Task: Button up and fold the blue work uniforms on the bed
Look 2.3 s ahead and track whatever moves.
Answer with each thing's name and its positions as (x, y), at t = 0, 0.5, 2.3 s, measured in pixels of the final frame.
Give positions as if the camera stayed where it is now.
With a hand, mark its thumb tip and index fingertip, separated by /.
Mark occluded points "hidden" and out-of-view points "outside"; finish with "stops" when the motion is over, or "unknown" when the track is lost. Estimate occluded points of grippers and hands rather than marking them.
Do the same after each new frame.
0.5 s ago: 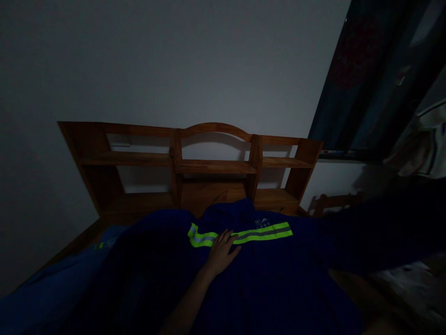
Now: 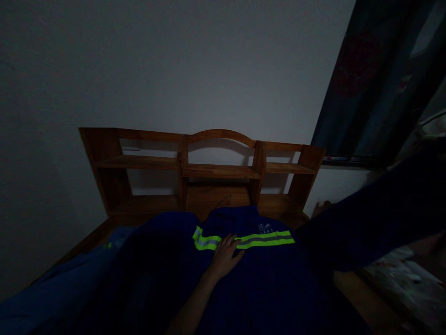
left hand: (243, 252)/(242, 240) (220, 233)/(229, 231) unknown

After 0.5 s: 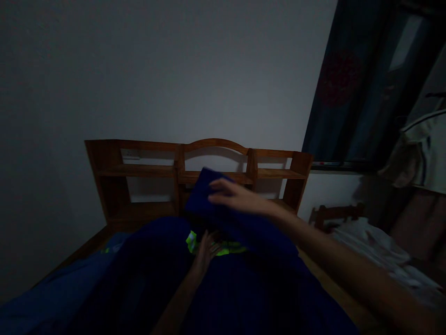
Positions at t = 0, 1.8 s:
right hand: (218, 191)/(217, 182) (229, 280)/(225, 261)

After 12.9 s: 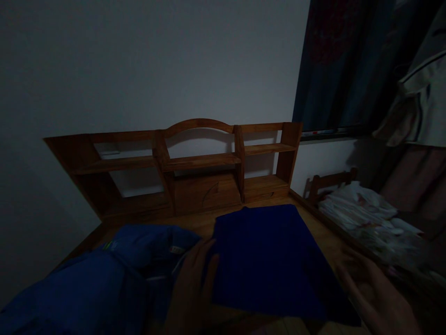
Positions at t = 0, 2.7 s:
dark blue work jacket with reflective stripes: (268, 261) (281, 261)
left hand: (214, 263)/(216, 243) (208, 298)/(222, 275)

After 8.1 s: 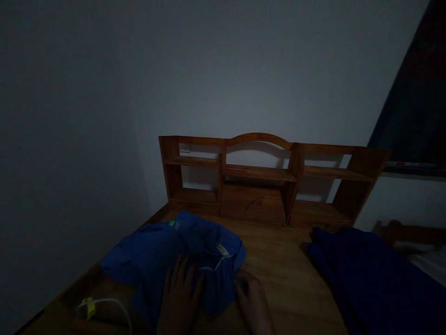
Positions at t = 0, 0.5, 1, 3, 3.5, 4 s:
lighter blue short-sleeved work shirt: (178, 259) (212, 276) (232, 297) (263, 149) (277, 96) (268, 226)
left hand: (192, 287)/(204, 275) (219, 315)/(219, 300) (260, 306)/(262, 263) (207, 27)/(226, 42) unknown
right hand: (238, 279)/(236, 271) (314, 269)/(310, 265) (301, 293)/(304, 290) (435, 17)/(394, 35) unknown

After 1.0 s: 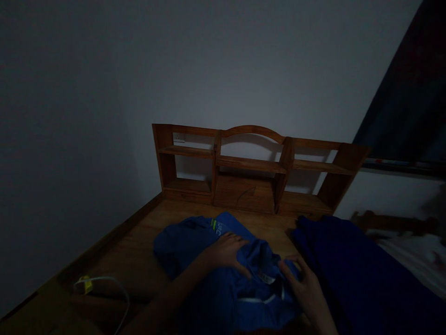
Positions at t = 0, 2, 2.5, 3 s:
lighter blue short-sleeved work shirt: (223, 272) (256, 140) (271, 89) (258, 212)
left hand: (247, 278)/(251, 244) (206, 12)/(224, 29) unknown
right hand: (282, 265)/(285, 263) (409, 25)/(378, 37) unknown

